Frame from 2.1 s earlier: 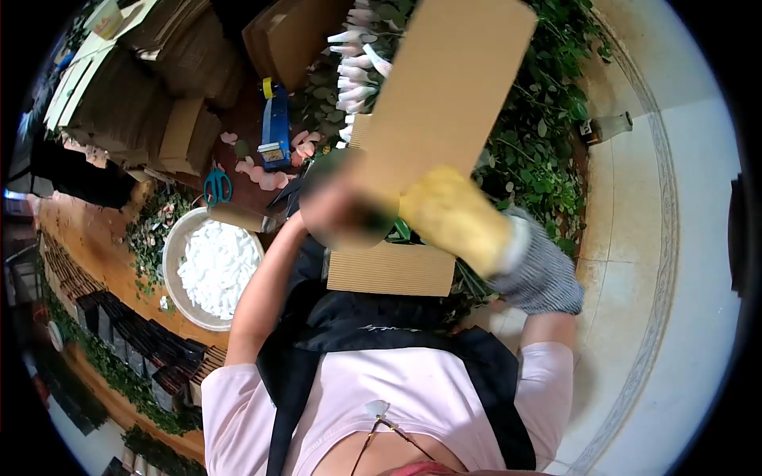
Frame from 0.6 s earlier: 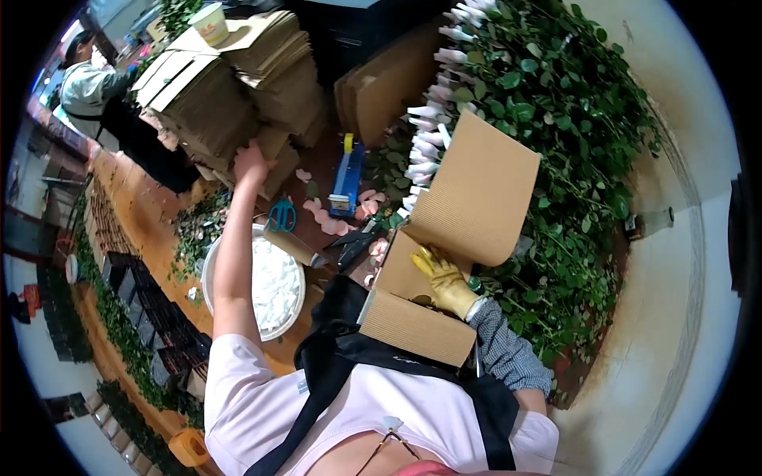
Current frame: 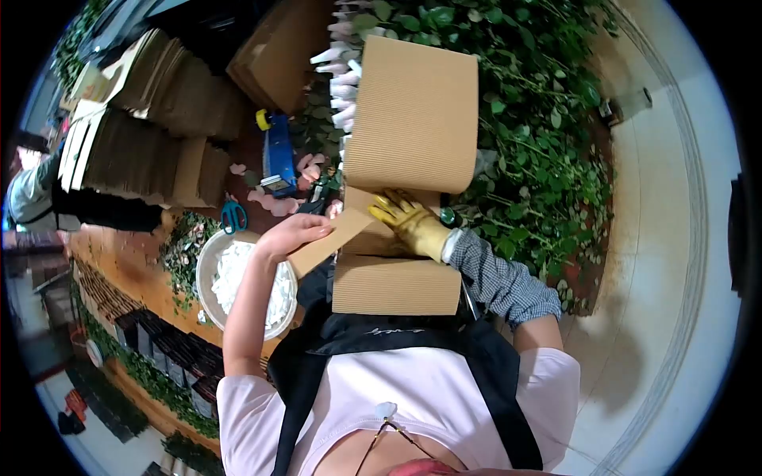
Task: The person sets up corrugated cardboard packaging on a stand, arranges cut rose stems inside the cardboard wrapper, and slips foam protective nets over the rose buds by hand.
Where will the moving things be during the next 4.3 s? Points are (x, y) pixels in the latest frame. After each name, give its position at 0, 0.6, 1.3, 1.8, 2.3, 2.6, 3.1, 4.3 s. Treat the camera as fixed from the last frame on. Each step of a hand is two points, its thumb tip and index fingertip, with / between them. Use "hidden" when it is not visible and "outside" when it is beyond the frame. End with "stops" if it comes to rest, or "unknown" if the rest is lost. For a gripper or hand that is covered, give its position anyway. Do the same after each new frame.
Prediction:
large corrugated cardboard sheet: (407, 167) (384, 156) (402, 159) stops
small cardboard strip: (330, 242) (371, 204) (378, 212) (378, 210) (376, 211) (369, 204) stops
pair of leafy pink roses: hidden hidden hidden (490, 162) (565, 185) (491, 251) (462, 246) (468, 247)
white foam bud net: hidden hidden hidden hidden (496, 141) (392, 262) (380, 243) (361, 238)
white foam bud net: hidden hidden hidden hidden (534, 129) (416, 236) (382, 222) (398, 220)
left hand: (330, 227)/(333, 228) (367, 220)/(356, 220) (373, 230)/(368, 225) (377, 230)/(370, 225) (376, 231)/(371, 227) (372, 208)/(371, 216) (370, 246)/(378, 235) (368, 246)/(378, 233)
right hand: (392, 238)/(374, 208) (386, 230)/(376, 206) (489, 225)/(495, 209) (513, 173)/(513, 165) (608, 235)/(613, 219) (547, 258)/(549, 239) (514, 258)/(513, 237) (540, 269)/(536, 247)

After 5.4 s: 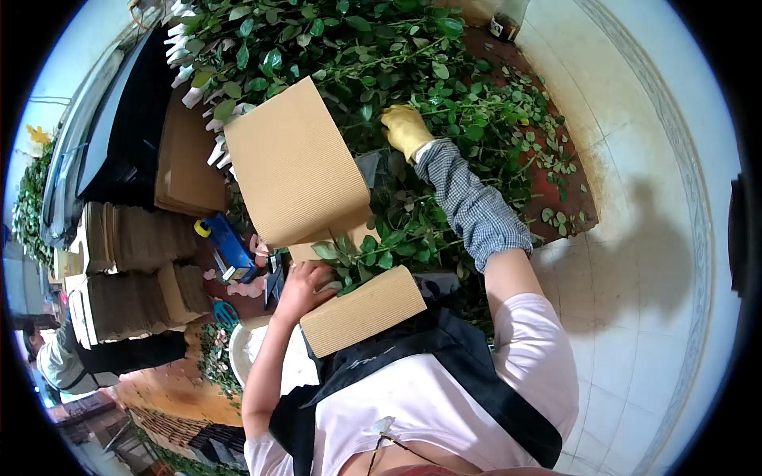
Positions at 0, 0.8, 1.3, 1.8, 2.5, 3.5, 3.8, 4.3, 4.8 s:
leafy pink rose stem: (379, 114) (401, 221) (401, 238) (390, 240) (380, 234) (370, 241) (375, 247) (393, 236) (393, 236)
leafy pink rose stem: hidden hidden hidden hidden hidden hidden hidden (391, 145) (398, 119)
white foam bud net: hidden (305, 243) hidden hidden (280, 274) hidden hidden hidden hidden
left hand: (331, 291)/(327, 270) (326, 283)/(324, 272) (327, 283)/(324, 266) (322, 283)/(312, 262) (293, 275)/(278, 259) (318, 267)/(307, 253) (318, 266)/(320, 252) (330, 280)/(322, 261) (331, 281)/(321, 261)
right hand: (384, 125)/(381, 114) (442, 205)/(429, 195) (440, 231)/(430, 223) (410, 241)/(404, 224) (415, 241)/(405, 233) (412, 243)/(400, 234) (409, 245)/(404, 233) (398, 146)/(396, 139) (417, 136)/(413, 119)

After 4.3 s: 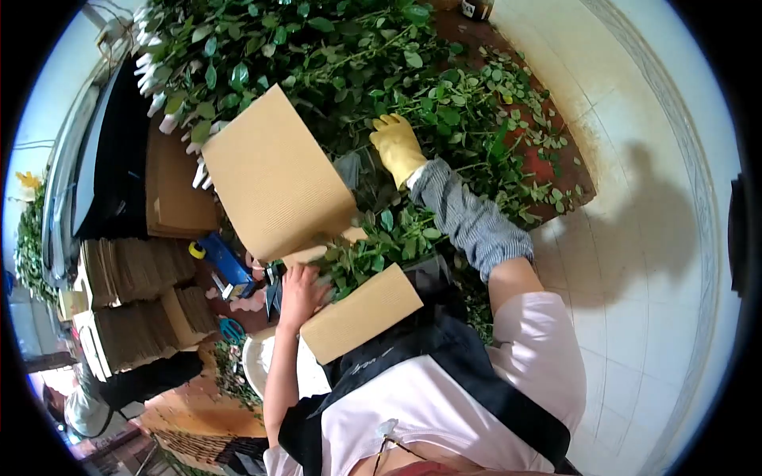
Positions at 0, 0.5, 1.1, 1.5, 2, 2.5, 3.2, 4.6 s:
pair of leafy pink roses: (381, 252) (381, 252) (381, 252) (381, 252) (381, 252) (381, 252) (381, 252) (347, 279)
leafy pink rose stem: (371, 143) (374, 113) (433, 93) (383, 221) (384, 216) (384, 228) stops
leafy pink rose stem: hidden hidden hidden hidden hidden hidden (360, 102) (302, 242)
white foam bud net: hidden hidden (352, 81) (296, 256) (302, 259) (308, 261) hidden (299, 267)
left hand: (327, 286)/(316, 268) (328, 287)/(315, 269) (327, 287)/(315, 269) (327, 287)/(311, 271) (326, 287)/(311, 271) (328, 286)/(311, 268) (326, 286)/(311, 271) (306, 303)/(307, 305)
right hand: (379, 143)/(376, 136) (394, 131)/(388, 113) (460, 121)/(469, 102) (395, 223)/(394, 222) (386, 207)/(382, 181) (399, 220)/(397, 200) (377, 89)/(379, 87) (330, 285)/(319, 278)

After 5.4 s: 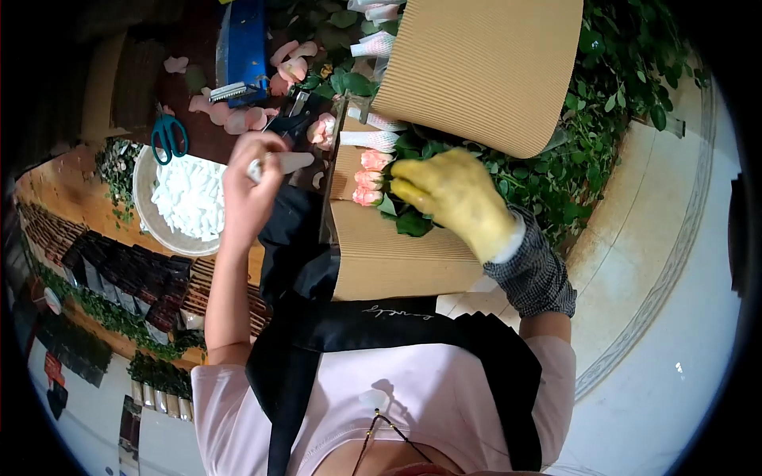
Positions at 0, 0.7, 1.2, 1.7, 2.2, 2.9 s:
pair of leafy pink roses: (407, 202) (406, 199) (406, 199) (406, 199) (386, 198) (387, 195)
leafy pink rose stem: (399, 165) (399, 165) (399, 165) (399, 165) (377, 170) (382, 165)
leafy pink rose stem: (419, 133) (419, 133) (403, 127) stops
white foam bud net: (256, 170) (270, 149) hidden hidden hidden hidden
white foam bud net: (369, 140) (319, 133) hidden hidden hidden hidden
white foam bud net: (380, 120) (380, 120) (298, 138) (316, 178) hidden hidden
left hand: (282, 149)/(279, 159) (299, 131)/(298, 136) (278, 153)/(278, 157) (302, 173)/(303, 172) (340, 181)/(343, 166) (341, 172)/(351, 153)
right hand: (399, 184)/(410, 176) (408, 147)/(419, 144) (419, 135)/(418, 124) (400, 178)/(409, 159) (384, 199)/(392, 163) (380, 202)/(399, 163)

